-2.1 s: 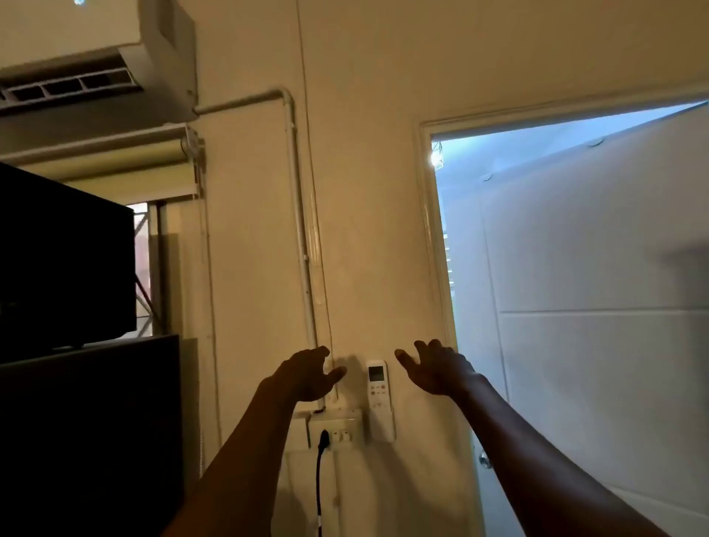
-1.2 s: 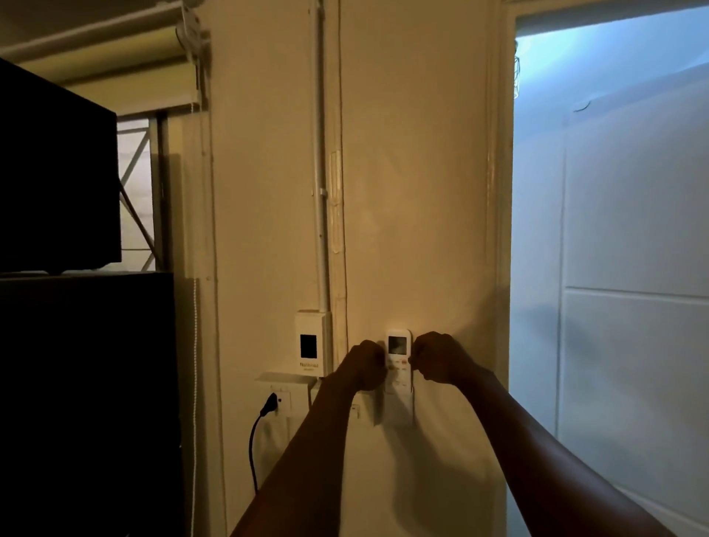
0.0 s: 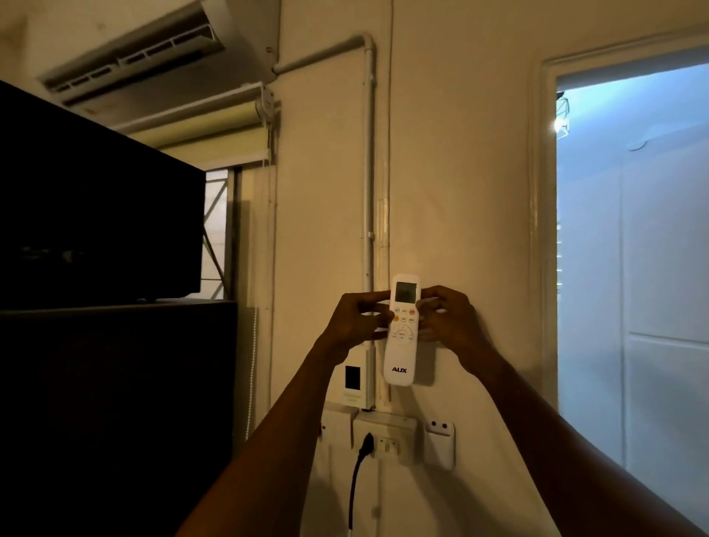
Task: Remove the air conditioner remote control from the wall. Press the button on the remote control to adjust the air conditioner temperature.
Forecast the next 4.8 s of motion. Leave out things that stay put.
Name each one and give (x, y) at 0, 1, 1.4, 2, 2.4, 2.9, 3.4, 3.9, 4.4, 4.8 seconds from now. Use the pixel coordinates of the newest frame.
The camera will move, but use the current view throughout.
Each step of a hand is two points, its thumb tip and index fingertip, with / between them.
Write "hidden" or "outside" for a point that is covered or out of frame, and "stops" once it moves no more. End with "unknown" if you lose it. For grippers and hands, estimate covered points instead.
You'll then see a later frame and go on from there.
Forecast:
white air conditioner remote control: (403, 330) outside hidden hidden hidden hidden hidden hidden hidden hidden
left hand: (392, 318)/(395, 298) outside/(37, 218) unknown
right hand: (416, 305)/(418, 299) (65, 274)/(106, 201) outside unknown

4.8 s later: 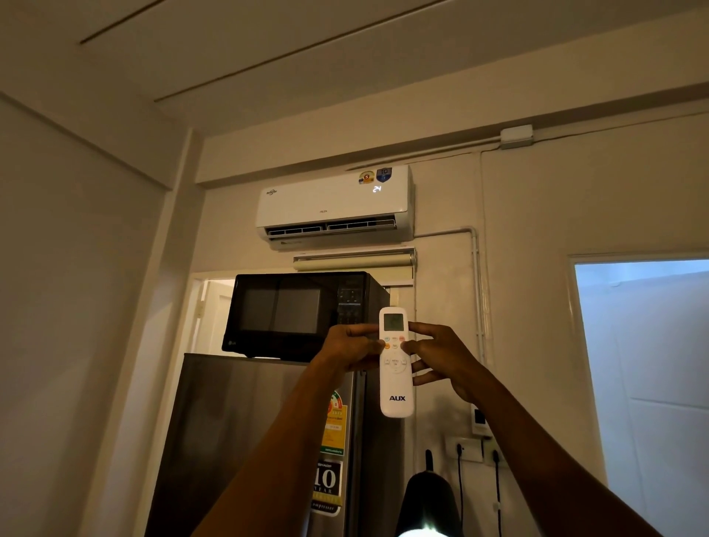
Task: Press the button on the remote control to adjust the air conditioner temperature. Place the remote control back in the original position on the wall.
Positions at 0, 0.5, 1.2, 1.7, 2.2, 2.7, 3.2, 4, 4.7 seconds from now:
white air conditioner remote control: (395, 362) (393, 365) (394, 364) (392, 363) (389, 365) (394, 365) (424, 372) (514, 399) (528, 402)
left hand: (384, 345)/(383, 332) (382, 348)/(382, 335) (383, 348)/(383, 335) (381, 346)/(381, 333) (377, 349)/(377, 336) (384, 349)/(382, 335) (412, 358)/(408, 343) (502, 387)/(492, 373) (522, 392)/(515, 380)
right hand: (401, 348)/(406, 325) (400, 353)/(405, 329) (400, 352)/(405, 327) (399, 351)/(403, 326) (395, 352)/(399, 328) (400, 354)/(404, 329) (428, 360)/(429, 337) (516, 391)/(508, 367) (530, 395)/(526, 376)

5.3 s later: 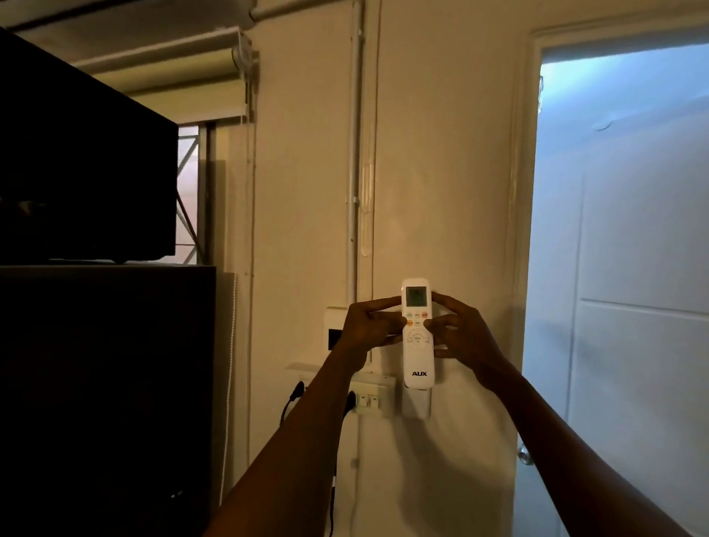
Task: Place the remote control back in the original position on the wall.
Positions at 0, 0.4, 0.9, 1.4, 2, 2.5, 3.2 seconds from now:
white air conditioner remote control: (418, 333) (417, 344) (416, 346) (416, 358) (417, 371) (417, 371) (416, 376)
left hand: (408, 323)/(406, 300) (410, 336)/(405, 316) (407, 338)/(402, 320) (408, 350)/(404, 335) (405, 361)/(403, 352) (408, 367)/(404, 355) (367, 361)/(358, 344)
right hand: (426, 325)/(431, 296) (424, 338)/(429, 309) (421, 340)/(429, 313) (423, 354)/(432, 328) (422, 371)/(431, 351) (427, 380)/(433, 355) (414, 373)/(435, 353)

